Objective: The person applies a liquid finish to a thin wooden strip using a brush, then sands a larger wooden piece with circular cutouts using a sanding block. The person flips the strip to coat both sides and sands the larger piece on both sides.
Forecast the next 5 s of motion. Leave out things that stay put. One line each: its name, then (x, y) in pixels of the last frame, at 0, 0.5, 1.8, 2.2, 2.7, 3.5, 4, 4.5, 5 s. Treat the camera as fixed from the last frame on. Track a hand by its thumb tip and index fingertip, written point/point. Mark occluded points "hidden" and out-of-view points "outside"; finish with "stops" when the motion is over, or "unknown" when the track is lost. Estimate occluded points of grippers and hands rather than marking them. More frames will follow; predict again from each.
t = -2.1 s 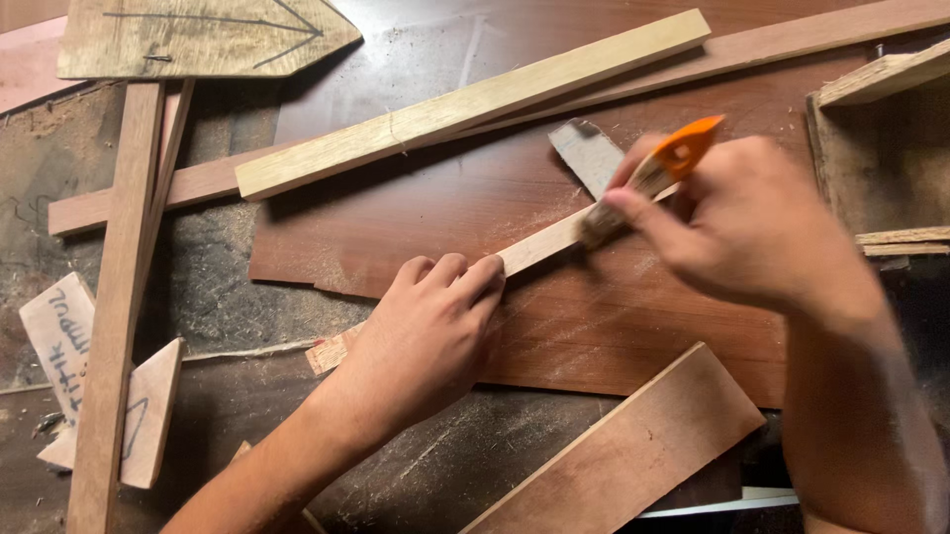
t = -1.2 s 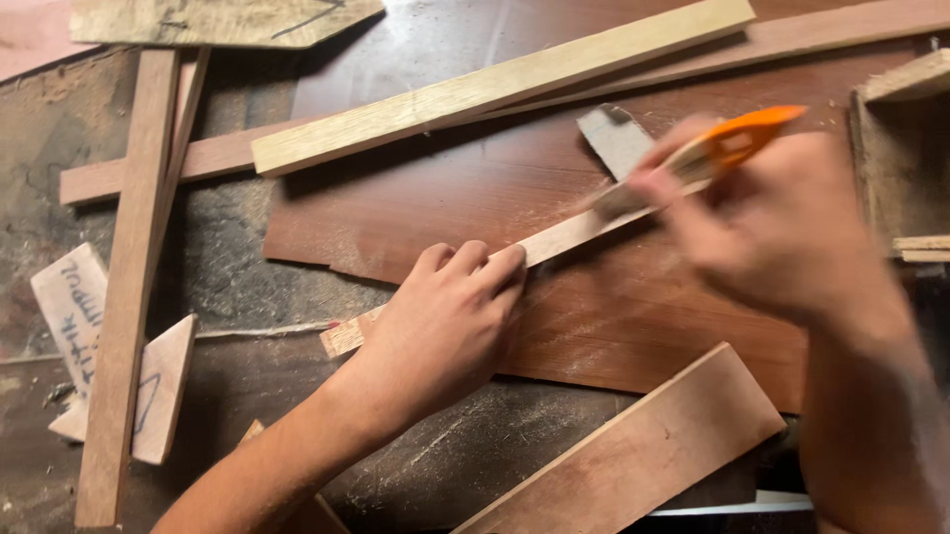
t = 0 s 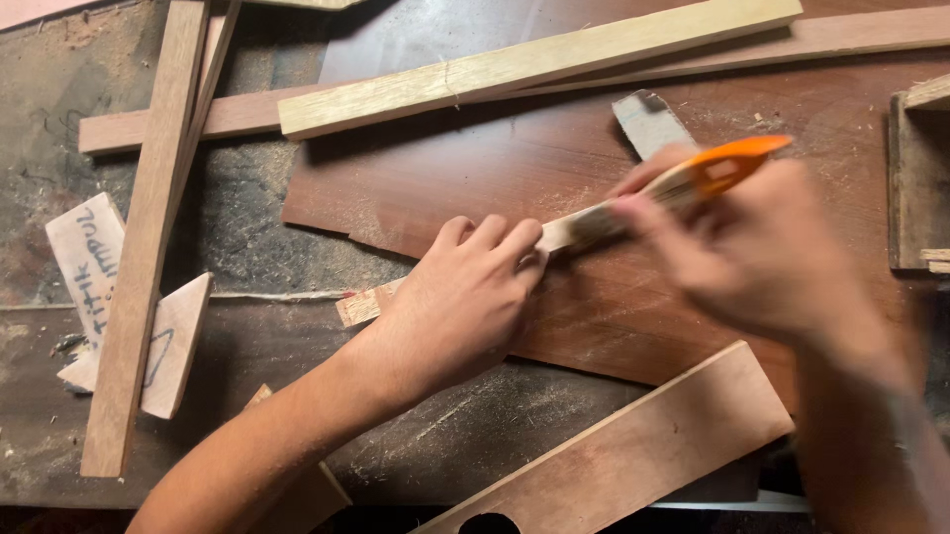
paintbrush with orange-tipped handle: (668, 188) (703, 165) (628, 216) (609, 231) (590, 245) (685, 169) (708, 162) (691, 182) (688, 178)
thin plywood strip: (558, 233) (565, 233) (560, 237) (563, 239) (551, 236) (600, 225) (609, 220) (600, 228) (625, 211)
left hand: (510, 296)/(524, 250) (510, 295)/(519, 255) (504, 301)/(503, 268) (503, 304)/(502, 269) (474, 297)/(475, 271) (513, 306)/(518, 268) (467, 281)/(464, 292) (471, 312)/(467, 316) (500, 329)/(486, 285)
right hand: (626, 205)/(622, 210) (643, 151)/(641, 171) (596, 236)/(596, 239) (582, 232)/(593, 240) (553, 256)/(558, 246) (637, 160)/(650, 178) (672, 160)/(684, 170) (667, 178)/(672, 188) (655, 159)/(661, 166)

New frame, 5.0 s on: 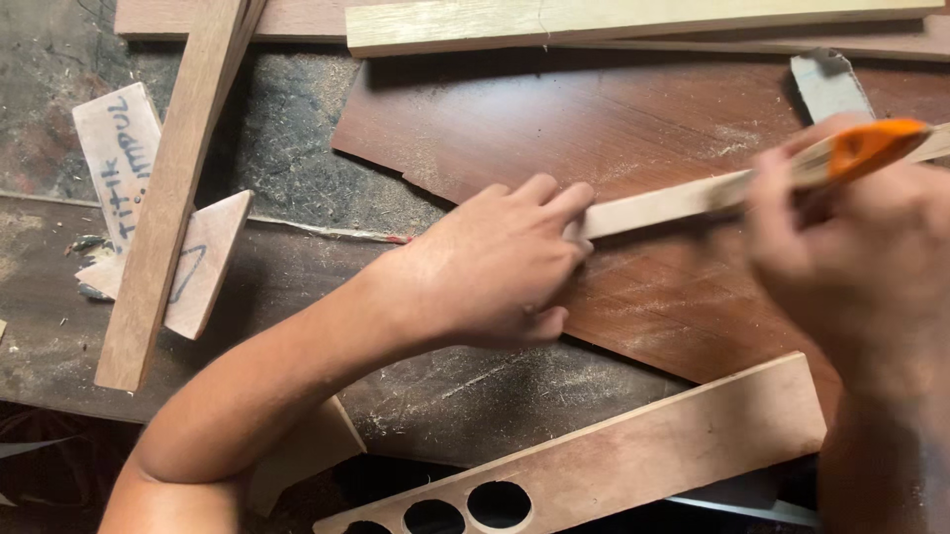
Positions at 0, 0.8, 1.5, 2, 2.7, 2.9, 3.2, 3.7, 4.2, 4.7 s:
paintbrush with orange-tipped handle: (812, 165) (663, 265) (670, 264) (604, 299) (701, 232) (765, 209) (745, 183) (744, 207) (742, 209) (739, 229)
thin plywood strip: (720, 193) (731, 196) (734, 197) (727, 195) (755, 189) (748, 182) (762, 169) (783, 160) (744, 156) (768, 168)
left hand: (552, 303)/(541, 253) (519, 253)/(501, 234) (506, 253)/(500, 233) (511, 262)/(492, 237) (520, 316)/(504, 300) (528, 285)/(505, 288) (534, 257)/(520, 256) (519, 254)/(525, 237) (524, 261)/(543, 210) (531, 301)/(503, 289)
right hand: (777, 137)/(779, 146) (615, 283)/(611, 277) (622, 260)/(616, 258) (576, 306)/(574, 292) (668, 236)/(663, 236) (690, 199)/(685, 205) (691, 182)/(698, 192) (677, 183)/(681, 175) (676, 198)/(685, 186) (675, 225)/(681, 221)

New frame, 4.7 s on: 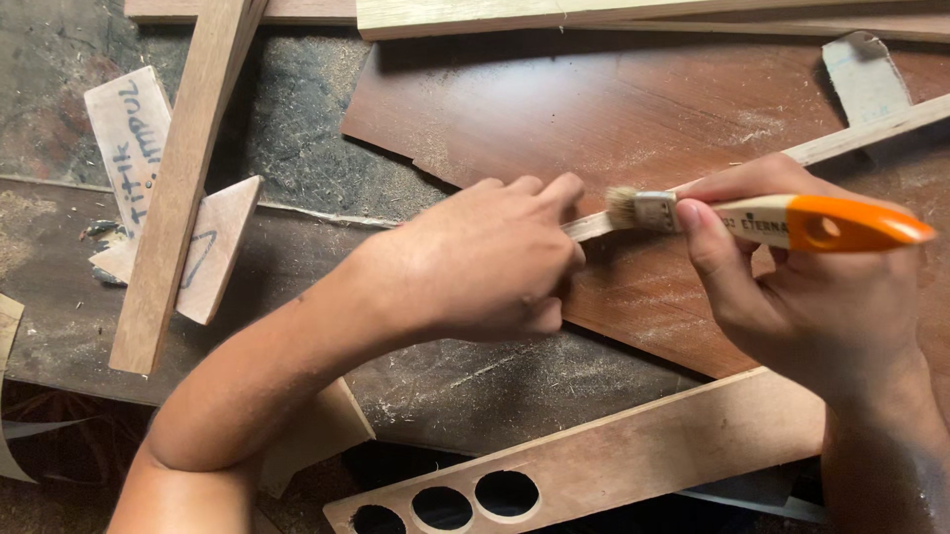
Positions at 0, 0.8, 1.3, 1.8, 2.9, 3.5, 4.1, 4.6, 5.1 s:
paintbrush with orange-tipped handle: (760, 220) (679, 232) (754, 213) (767, 224) (804, 196) (761, 176) (822, 182) (793, 211) (762, 218)
thin plywood strip: (794, 156) (763, 172) (787, 161) (783, 163) (754, 174) (748, 182) (703, 196) (668, 215) (649, 227)
left hand: (540, 291)/(512, 279) (501, 241)/(510, 221) (498, 226)/(503, 214) (510, 236)/(542, 210) (549, 278)/(536, 261) (556, 276)/(527, 270) (558, 275)/(518, 280) (565, 289)/(529, 278) (570, 291)/(541, 276)
right hand: (693, 216)/(699, 211) (640, 237)/(637, 239) (680, 208)/(674, 209) (697, 208)/(695, 210) (728, 181)/(732, 177) (732, 186)/(740, 191) (756, 172)/(759, 176) (722, 201)/(722, 199) (704, 214)/(702, 217)

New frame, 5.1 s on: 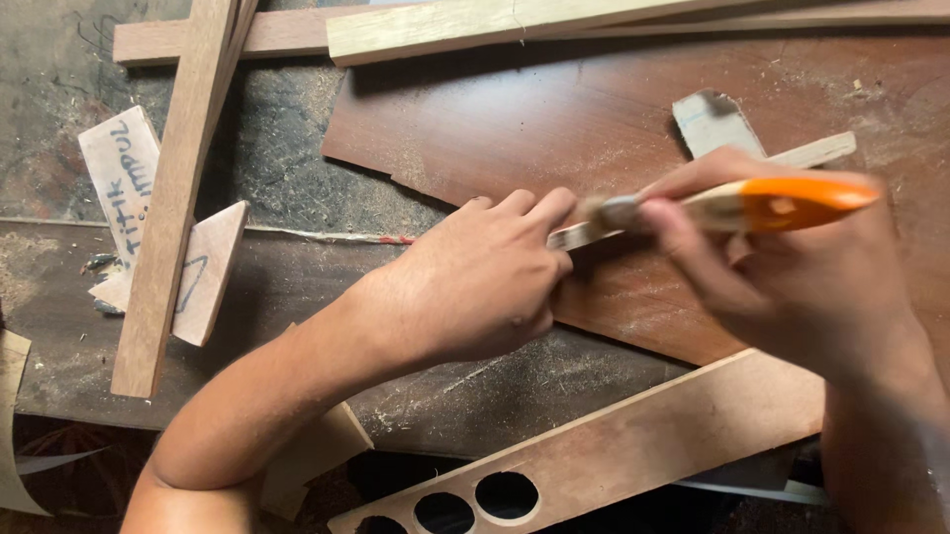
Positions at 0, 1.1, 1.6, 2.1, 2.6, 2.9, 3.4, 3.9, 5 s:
paintbrush with orange-tipped handle: (720, 208) (763, 151) (817, 144) (807, 186) (770, 171) (814, 198) (839, 140) (866, 135) (812, 145)
thin plywood strip: (616, 224) (589, 222) (587, 223) (566, 238) (556, 244) (557, 242) (553, 242) (556, 243) (535, 251)
left hand: (545, 292)/(518, 279) (537, 285)/(495, 281) (538, 284)/(493, 285) (539, 291)/(488, 286) (539, 294)/(486, 288) (542, 296)/(486, 290) (545, 298)/(489, 289) (547, 303)/(492, 287) (561, 320)/(523, 290)
right hand: (664, 208)/(665, 211) (723, 152)/(731, 160) (754, 132)/(754, 141) (724, 197)/(731, 189) (756, 183)/(771, 180) (741, 189)/(741, 188) (817, 146)/(822, 147) (827, 137)/(847, 138) (794, 163)/(809, 170)

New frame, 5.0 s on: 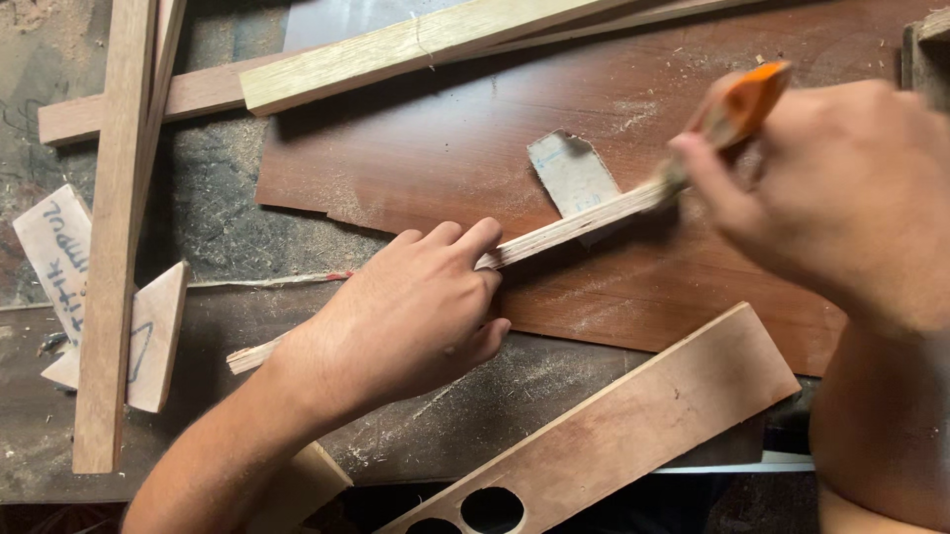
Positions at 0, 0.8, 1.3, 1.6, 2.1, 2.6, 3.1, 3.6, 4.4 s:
paintbrush with orange-tipped handle: (714, 131) (770, 107) (726, 157) (741, 128) (702, 185) (715, 135) (740, 121) (705, 162) (738, 124)
thin plywood strip: (475, 266) (475, 266) (475, 261) (475, 257) (475, 253) (477, 238) stops
left hand: (508, 329)/(470, 305) (508, 328)/(463, 301) (507, 327)/(465, 295) (507, 325)/(470, 287) (508, 321)/(468, 285) (515, 320)/(484, 264) (510, 326)/(491, 272) (515, 322)/(498, 270) (513, 325)/(494, 281)
right hand: (700, 150)/(718, 154) (720, 99)/(737, 113) (691, 178)/(695, 169) (703, 129)/(716, 130) (652, 201)/(658, 185) (691, 151)/(702, 145) (704, 119)/(720, 124) (679, 184)/(691, 177) (699, 116)/(715, 121)

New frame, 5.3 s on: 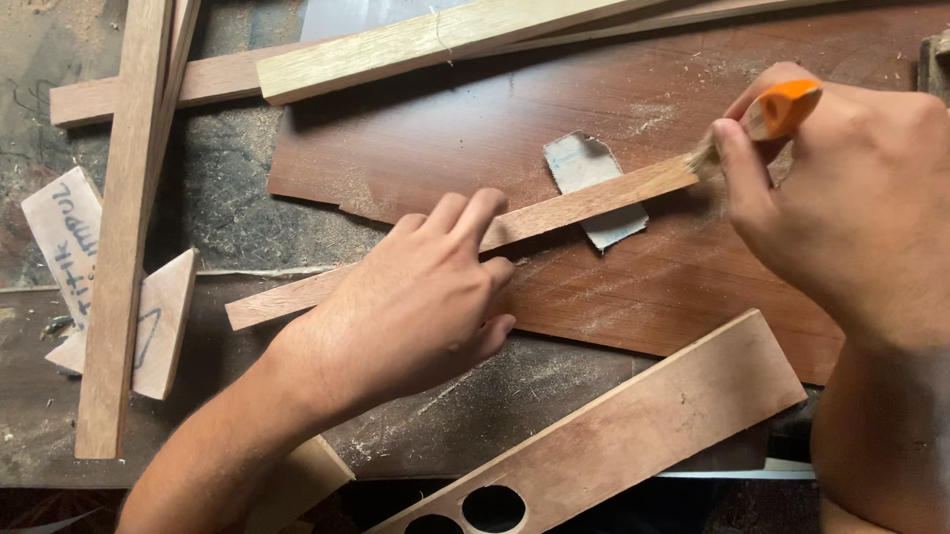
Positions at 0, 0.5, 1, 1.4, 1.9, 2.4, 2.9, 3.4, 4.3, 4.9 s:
paintbrush with orange-tipped handle: (750, 126) (711, 152) (683, 185) (732, 134) (687, 170) (684, 181) (702, 167) (673, 185) (654, 203) (713, 131)
thin plywood strip: (478, 239) (490, 235) (508, 243) (518, 222) (528, 228) stops
left hand: (503, 324)/(485, 268) (516, 332)/(485, 258) (502, 328)/(482, 273) (524, 322)/(502, 234) (520, 346)/(490, 297) (525, 342)/(500, 293) stops
right hand: (705, 117)/(723, 129) (672, 165)/(682, 159) (660, 203)/(661, 197) (699, 146)/(719, 143) (663, 196)/(668, 196) (634, 207)/(638, 209) (666, 180)/(672, 195) (626, 210)/(628, 221) (626, 236)/(624, 237) (688, 134)/(708, 134)

